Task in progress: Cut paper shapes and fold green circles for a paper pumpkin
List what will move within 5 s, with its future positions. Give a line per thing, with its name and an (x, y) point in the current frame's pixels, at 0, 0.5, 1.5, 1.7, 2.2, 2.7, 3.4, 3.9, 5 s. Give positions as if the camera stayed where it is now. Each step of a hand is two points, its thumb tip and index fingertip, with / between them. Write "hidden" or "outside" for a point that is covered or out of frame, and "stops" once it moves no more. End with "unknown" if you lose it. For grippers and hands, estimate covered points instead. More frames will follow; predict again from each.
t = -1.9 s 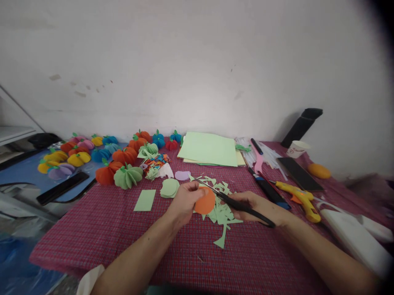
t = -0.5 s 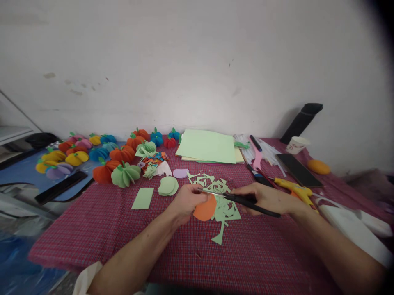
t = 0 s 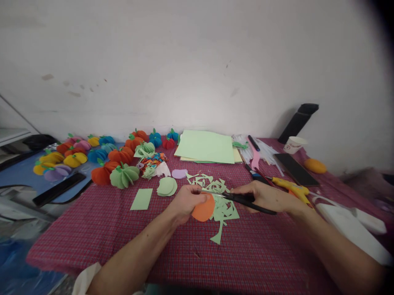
black-handled scissors: (235, 197) (234, 188) (235, 177) (233, 178) (229, 182) (227, 183) (229, 185) (224, 179) (230, 185)
orange paper template: (204, 207) (203, 202) (219, 195) (219, 197) (216, 202) (213, 196) (217, 194) hidden (220, 198)
left hand: (211, 198)/(208, 197) (208, 192)/(203, 194) (223, 206)/(222, 203) (220, 201)/(220, 202) (220, 201)/(220, 205) (215, 194)/(219, 198) (215, 196)/(214, 194) (207, 196)/(211, 196) (214, 192)/(215, 197)
right hand: (245, 208)/(232, 206) (235, 202)/(227, 193) (226, 193)/(229, 180) (225, 194)/(227, 182) (223, 198)/(223, 185) (222, 204)/(220, 187) (222, 203)/(224, 183) (231, 192)/(232, 175) (224, 199)/(223, 204)

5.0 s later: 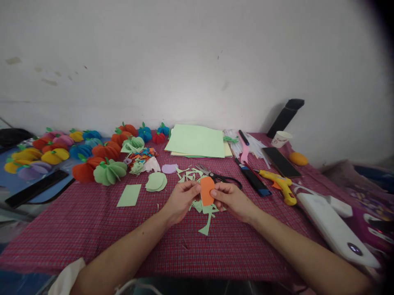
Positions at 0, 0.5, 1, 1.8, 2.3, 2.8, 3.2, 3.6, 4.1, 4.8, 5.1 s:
orange paper template: (207, 191) (205, 193) (207, 193) (203, 195) (202, 197) (200, 200) (202, 200) (212, 182) (209, 187) (208, 190) (208, 190)
rounded green paper cutout: (200, 186) (198, 183) (200, 186) (158, 180) stops
small green paper rectangle: (129, 195) (129, 195) (129, 195) (129, 195) (129, 195) (130, 196) (133, 187) (206, 174) (207, 181) (208, 186) (208, 187)
left hand: (201, 186)/(202, 190) (202, 188)/(199, 191) (205, 193)/(204, 188) (154, 179)/(151, 174) (141, 177)/(133, 171) (132, 196)/(125, 198) (129, 194)/(133, 193) (201, 182)/(201, 190) (201, 189)/(200, 200) stops
right hand: (211, 192)/(211, 197) (209, 197)/(205, 181) (207, 198)/(206, 196) (209, 195)/(204, 194) (208, 196)/(205, 198) (207, 199)/(204, 203) (208, 198)/(207, 203) (219, 181)/(216, 186) (214, 185)/(215, 191) (213, 188)/(214, 194) (213, 189)/(213, 194)

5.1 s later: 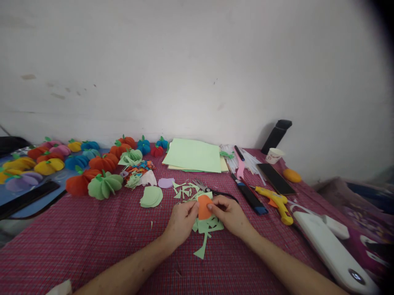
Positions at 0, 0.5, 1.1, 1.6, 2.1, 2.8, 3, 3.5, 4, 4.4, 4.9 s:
orange paper template: (204, 207) (205, 208) (205, 209) (208, 205) (209, 204) (205, 222) (206, 222) (203, 204) (201, 214) (196, 205) (198, 207)
small green paper rectangle: (204, 203) (204, 204) (208, 209) (214, 203) (214, 203) (208, 220) (208, 219) (203, 200) (200, 210) (194, 201) (195, 203)
left hand: (199, 204)/(196, 218) (199, 204)/(195, 218) (199, 203)/(199, 215) (204, 211)/(204, 220) (205, 211)/(204, 223) (203, 218)/(199, 222) (203, 218)/(199, 221) (199, 203)/(202, 204) (205, 212)/(208, 209) (198, 200)/(201, 199) (200, 203)/(204, 202)
right hand: (209, 205)/(210, 211) (210, 206)/(208, 211) (209, 205)/(212, 195) (213, 202)/(214, 194) (213, 201)/(212, 195) (208, 218)/(206, 204) (208, 216)/(206, 201) (210, 204)/(208, 212) (208, 212)/(210, 222) (207, 213)/(209, 215) (208, 210)/(210, 218)

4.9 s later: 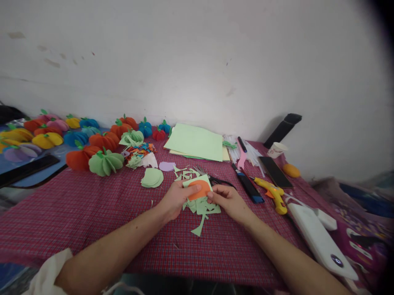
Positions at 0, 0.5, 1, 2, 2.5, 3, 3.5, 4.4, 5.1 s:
black-handled scissors: (215, 181) (215, 181) (215, 181) (218, 178) (203, 192) (200, 193) (200, 191) stops
orange paper template: (198, 190) (198, 193) (198, 194) (180, 174) (179, 173) (184, 178) stops
small green paper rectangle: (198, 185) (198, 188) (198, 189) (179, 168) (178, 168) (183, 172) stops
left hand: (202, 186)/(205, 186) (204, 190)/(203, 187) (204, 191)/(205, 192) (184, 169)/(186, 168) (182, 167)/(184, 166) (187, 172)/(189, 172) stops
right hand: (208, 194)/(209, 202) (207, 195)/(210, 203) (207, 197)/(208, 204) (219, 192)/(215, 182) (212, 205)/(204, 191) (209, 206)/(200, 196) stops

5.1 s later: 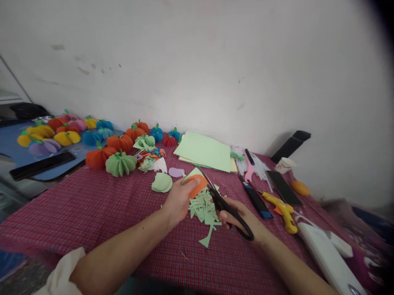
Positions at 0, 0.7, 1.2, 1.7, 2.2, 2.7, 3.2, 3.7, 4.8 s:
black-handled scissors: (219, 199) (223, 200) (223, 200) (223, 202) (228, 203) (232, 204) (235, 206) (234, 205) (238, 206)
orange paper template: (196, 185) (198, 186) (199, 189) (201, 192) (202, 194) (204, 196) (205, 199) stops
small green paper rectangle: (196, 179) (196, 179) (198, 181) (199, 183) (200, 185) (202, 188) (203, 191) stops
left hand: (201, 180)/(201, 180) (202, 181)/(202, 181) (205, 185)/(206, 184) (207, 188)/(207, 186) (208, 190)/(209, 189) (210, 194)/(211, 193) (212, 198)/(212, 198) (212, 198)/(212, 198) (214, 201)/(213, 201)
right hand: (220, 214)/(211, 204) (224, 216)/(215, 205) (228, 216)/(217, 207) (226, 215)/(215, 204) (231, 216)/(219, 207) (238, 219)/(225, 211) (243, 222)/(229, 213) (244, 221)/(229, 212) (248, 224)/(231, 211)

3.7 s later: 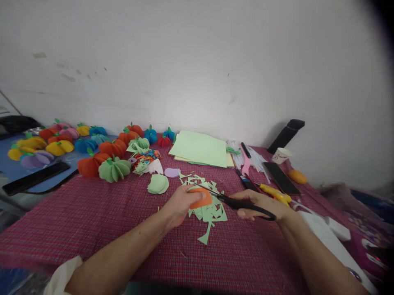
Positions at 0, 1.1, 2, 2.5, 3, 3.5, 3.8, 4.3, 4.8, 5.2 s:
black-handled scissors: (230, 201) (233, 201) (221, 174) (207, 186) (215, 168) (210, 163) (205, 165) (205, 166) (216, 206) (211, 206)
orange paper template: (200, 197) (200, 199) (200, 199) (202, 203) (198, 185) (188, 173) (183, 174) (182, 175) (175, 170) (176, 171)
small green paper rectangle: (198, 189) (198, 190) (201, 192) (200, 194) (199, 177) (188, 165) (184, 166) (183, 167) (178, 164) (179, 165)
left hand: (206, 195)/(207, 195) (209, 199)/(208, 199) (205, 200)/(206, 199) (203, 204)/(205, 205) (205, 191)/(204, 183) (191, 174)/(192, 166) (190, 174)/(190, 169) (190, 174)/(189, 171) (182, 168)/(181, 166) (184, 168)/(181, 166)
right hand: (239, 216)/(225, 208) (243, 219)/(227, 206) (215, 198)/(217, 177) (206, 201)/(201, 184) (208, 184)/(210, 171) (198, 174)/(205, 164) (193, 177)/(201, 166) (195, 176)/(202, 166) (220, 222)/(209, 217) (215, 224)/(205, 219)

